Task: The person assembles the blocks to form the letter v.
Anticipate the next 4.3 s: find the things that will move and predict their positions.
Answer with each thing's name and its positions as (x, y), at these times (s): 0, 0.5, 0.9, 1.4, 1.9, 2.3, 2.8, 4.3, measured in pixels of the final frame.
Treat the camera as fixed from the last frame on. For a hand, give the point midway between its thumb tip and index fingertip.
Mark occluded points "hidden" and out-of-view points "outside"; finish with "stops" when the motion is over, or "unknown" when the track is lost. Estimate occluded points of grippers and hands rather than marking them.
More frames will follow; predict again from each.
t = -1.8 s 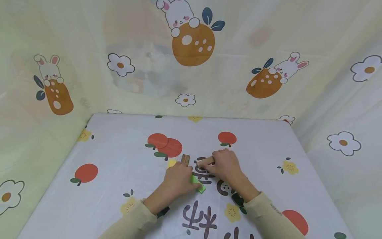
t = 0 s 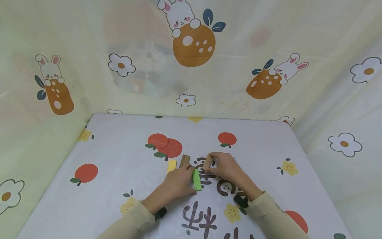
green block: (197, 180) (197, 178) (197, 168) (197, 158) (198, 157) (198, 159) stops
left hand: (202, 179) (203, 177) (203, 168) (203, 159) (204, 159) (204, 164) stops

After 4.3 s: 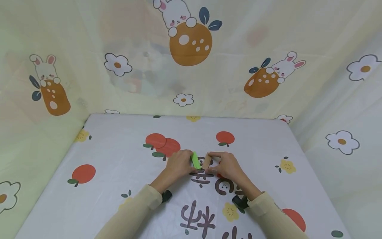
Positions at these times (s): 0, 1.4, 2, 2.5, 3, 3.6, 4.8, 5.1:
left hand: (202, 165) (202, 159) (206, 158) (212, 171) (212, 175) (212, 176) unknown
right hand: (213, 161) (213, 160) (219, 153) (224, 153) (227, 154) (227, 160) (225, 169) (225, 169)

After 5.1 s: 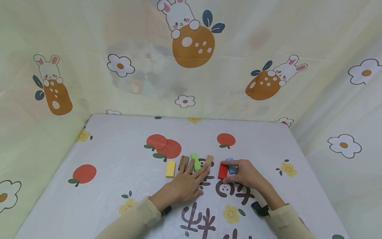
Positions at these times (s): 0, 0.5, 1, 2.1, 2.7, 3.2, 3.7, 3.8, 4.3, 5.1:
red block: (223, 171) (223, 171) (223, 171) (221, 160) (219, 153) (217, 150) (214, 150) stops
right hand: (226, 171) (226, 171) (226, 170) (226, 159) (224, 152) (221, 150) (219, 148) stops

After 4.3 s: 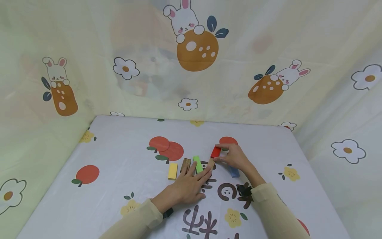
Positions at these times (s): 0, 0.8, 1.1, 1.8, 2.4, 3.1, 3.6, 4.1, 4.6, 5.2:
right hand: (220, 151) (220, 152) (220, 152) (221, 152) (221, 152) (221, 152) (220, 152) (221, 152) (223, 151) (231, 158)

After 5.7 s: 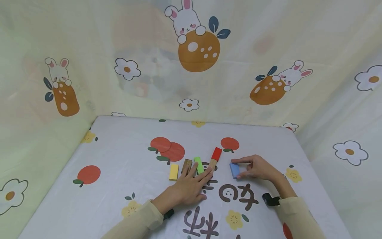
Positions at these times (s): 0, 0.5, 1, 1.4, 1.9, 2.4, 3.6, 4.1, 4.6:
blue block: (235, 170) (235, 170) (235, 170) (235, 170) (235, 170) (235, 169) (231, 151) (229, 148) (228, 145)
right hand: (239, 168) (241, 169) (241, 169) (241, 169) (241, 169) (240, 168) (237, 151) (235, 148) (234, 144)

